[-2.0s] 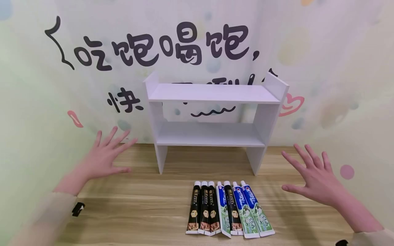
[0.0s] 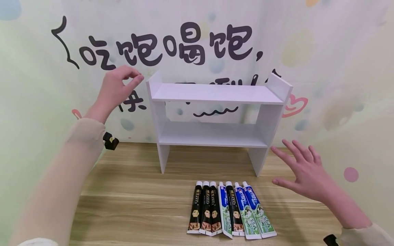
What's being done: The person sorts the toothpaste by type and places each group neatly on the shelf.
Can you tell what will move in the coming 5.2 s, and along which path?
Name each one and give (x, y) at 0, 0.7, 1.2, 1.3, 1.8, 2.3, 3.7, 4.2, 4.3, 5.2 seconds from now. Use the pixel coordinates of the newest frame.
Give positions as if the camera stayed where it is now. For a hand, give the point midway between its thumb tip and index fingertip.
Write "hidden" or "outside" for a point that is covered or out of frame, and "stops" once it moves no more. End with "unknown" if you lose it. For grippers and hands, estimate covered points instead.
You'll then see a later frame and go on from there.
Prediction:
left hand: (141, 77) (152, 82) (152, 83) (152, 83) (153, 83) stops
right hand: (272, 165) (274, 168) (268, 174) (266, 176) (262, 181) (259, 185) (255, 197) (256, 201) (255, 202) (253, 205)

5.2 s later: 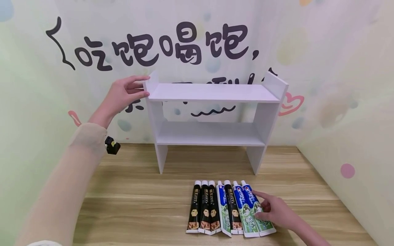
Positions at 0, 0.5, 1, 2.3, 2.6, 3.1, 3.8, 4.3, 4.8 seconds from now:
blue and green toothpaste tube: (257, 208) (257, 208) (258, 208) (257, 173) (254, 158) (248, 131) (232, 96) (216, 81) (198, 74)
right hand: (251, 203) (252, 201) (253, 199) (258, 168) (256, 154) (250, 128) (235, 93) (219, 80) (202, 71)

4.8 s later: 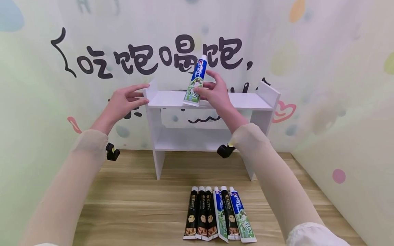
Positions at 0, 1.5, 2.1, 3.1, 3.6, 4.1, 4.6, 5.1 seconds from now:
blue and green toothpaste tube: (196, 82) (177, 86) (171, 89) (169, 94) stops
right hand: (200, 79) (174, 87) (169, 88) (169, 94) (168, 99) (167, 100) (169, 100) (185, 108)

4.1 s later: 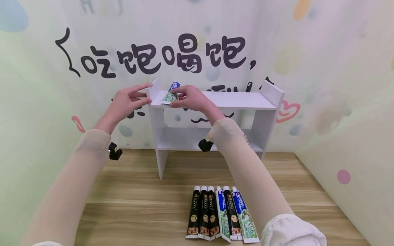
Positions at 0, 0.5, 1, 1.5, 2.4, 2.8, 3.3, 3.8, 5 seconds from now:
right hand: (170, 99) (172, 100) (188, 107) (205, 129) (231, 167) (240, 181) (242, 194) (241, 201) (239, 206)

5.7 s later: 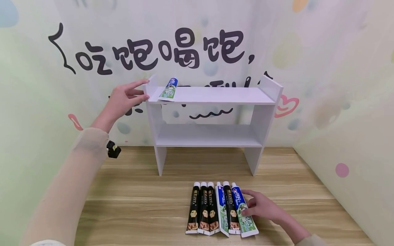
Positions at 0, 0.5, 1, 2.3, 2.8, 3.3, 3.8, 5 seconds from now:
blue and green toothpaste tube: (243, 210) (244, 202) (244, 183) (235, 137) (231, 114) (226, 94) (217, 83) (208, 81)
right hand: (239, 201) (243, 194) (244, 176) (237, 131) (233, 108) (229, 88) (220, 78) (208, 78)

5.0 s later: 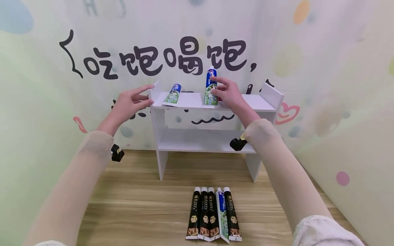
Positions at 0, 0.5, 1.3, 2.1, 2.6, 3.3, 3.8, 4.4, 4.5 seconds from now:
blue and green toothpaste tube: (211, 87) (212, 91) (211, 96) stops
right hand: (211, 84) (209, 88) (208, 96) (211, 100) (211, 101) (210, 101) (210, 102) (220, 109) (222, 114)

